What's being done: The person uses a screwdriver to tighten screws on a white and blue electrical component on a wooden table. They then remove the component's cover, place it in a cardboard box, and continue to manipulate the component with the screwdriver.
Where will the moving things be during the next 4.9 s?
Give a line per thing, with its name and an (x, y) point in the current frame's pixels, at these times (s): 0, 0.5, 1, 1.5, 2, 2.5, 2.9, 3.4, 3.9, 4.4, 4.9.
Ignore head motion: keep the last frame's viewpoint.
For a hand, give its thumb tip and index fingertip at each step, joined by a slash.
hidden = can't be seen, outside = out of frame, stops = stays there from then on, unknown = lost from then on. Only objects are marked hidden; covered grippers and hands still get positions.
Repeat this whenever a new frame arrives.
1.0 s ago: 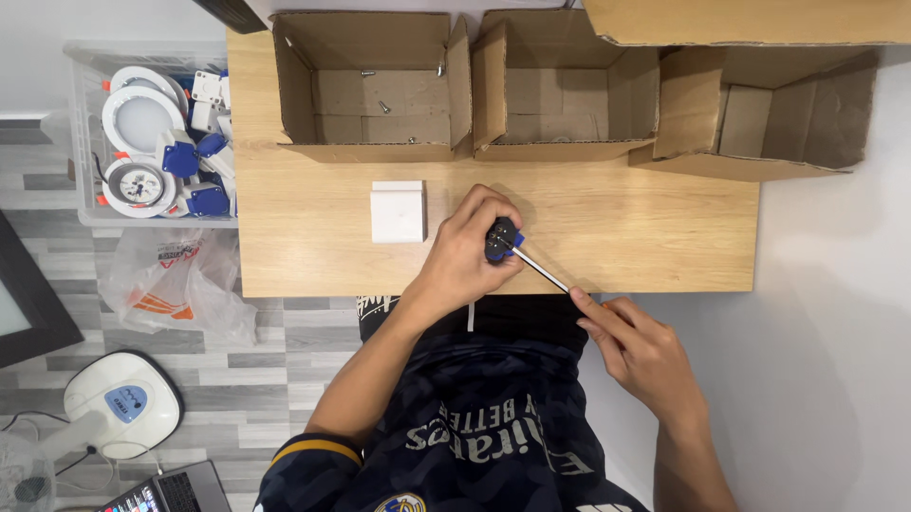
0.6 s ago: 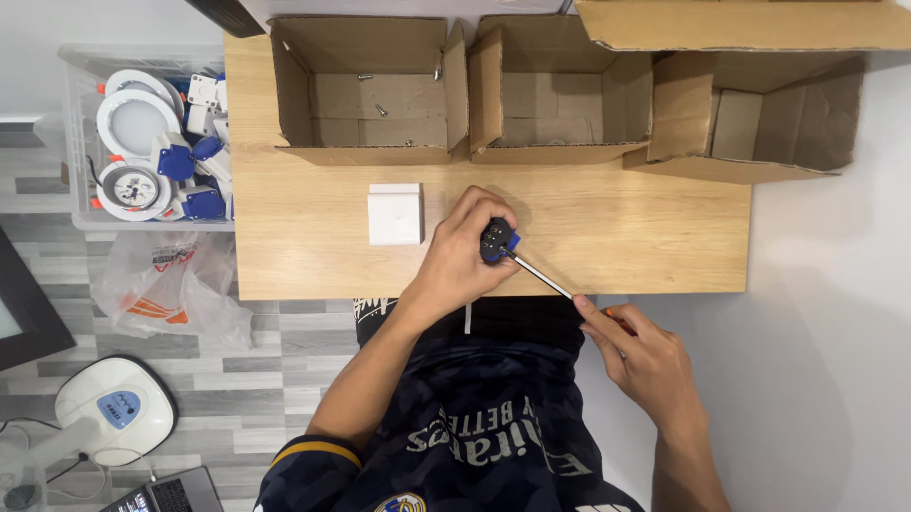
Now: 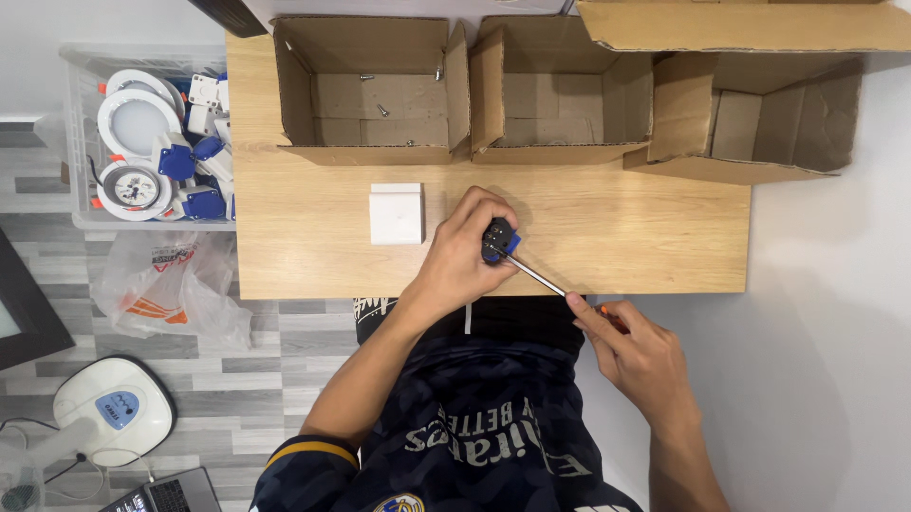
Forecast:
blue socket with hinged lid and black back: (498, 242) (499, 242) (501, 233) (493, 227) (499, 216) (519, 214) (523, 218) (542, 223) (539, 231) (527, 234) (526, 233)
orange-handled screwdriver: (574, 300) (567, 306) (589, 287) (621, 277) (608, 241) (615, 234) stops
left hand: (507, 255)/(512, 226) (515, 250)/(512, 231) (522, 243)/(516, 211) (517, 234)/(502, 207) (498, 241)/(498, 188) (503, 227)/(532, 199) (500, 219)/(532, 201) (546, 255)/(542, 200) (547, 262)/(539, 200) (527, 179)/(525, 205) (517, 173)/(516, 211)
right hand: (583, 318)/(571, 298) (581, 333)/(564, 300) (599, 310)/(587, 279) (634, 306)/(629, 277) (617, 260)/(612, 247) (530, 263)/(553, 204) (517, 247)/(540, 193) (529, 254)/(560, 179) (527, 263)/(549, 189) (523, 274)/(536, 209) (523, 278)/(537, 208)

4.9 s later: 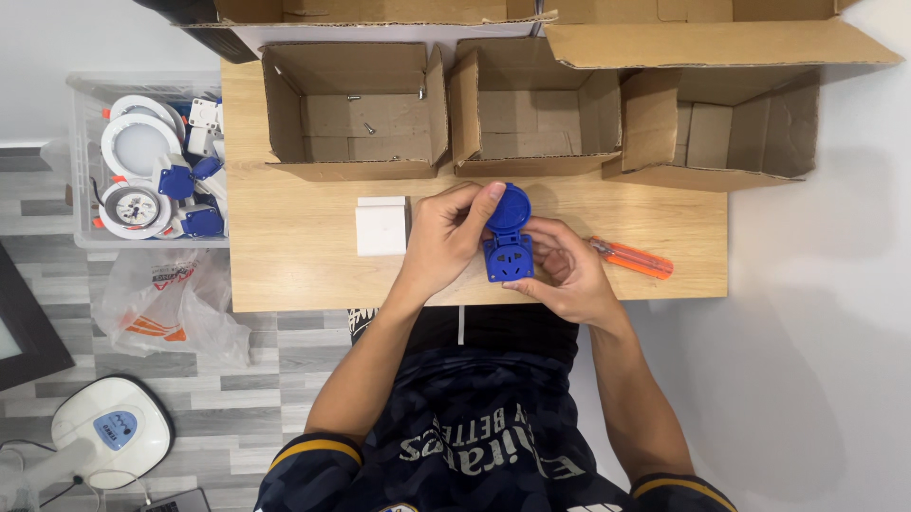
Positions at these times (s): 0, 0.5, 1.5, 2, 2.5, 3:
left hand: (496, 187)/(498, 223) (493, 183)/(497, 223) (521, 262)/(514, 225) (517, 285)/(512, 237) (518, 277)/(518, 244) (513, 272)/(514, 220)
right hand: (508, 288)/(519, 221) (507, 297)/(517, 222) (510, 291)/(521, 215) (509, 290)/(521, 214) (521, 290)/(523, 210) (518, 279)/(524, 245)

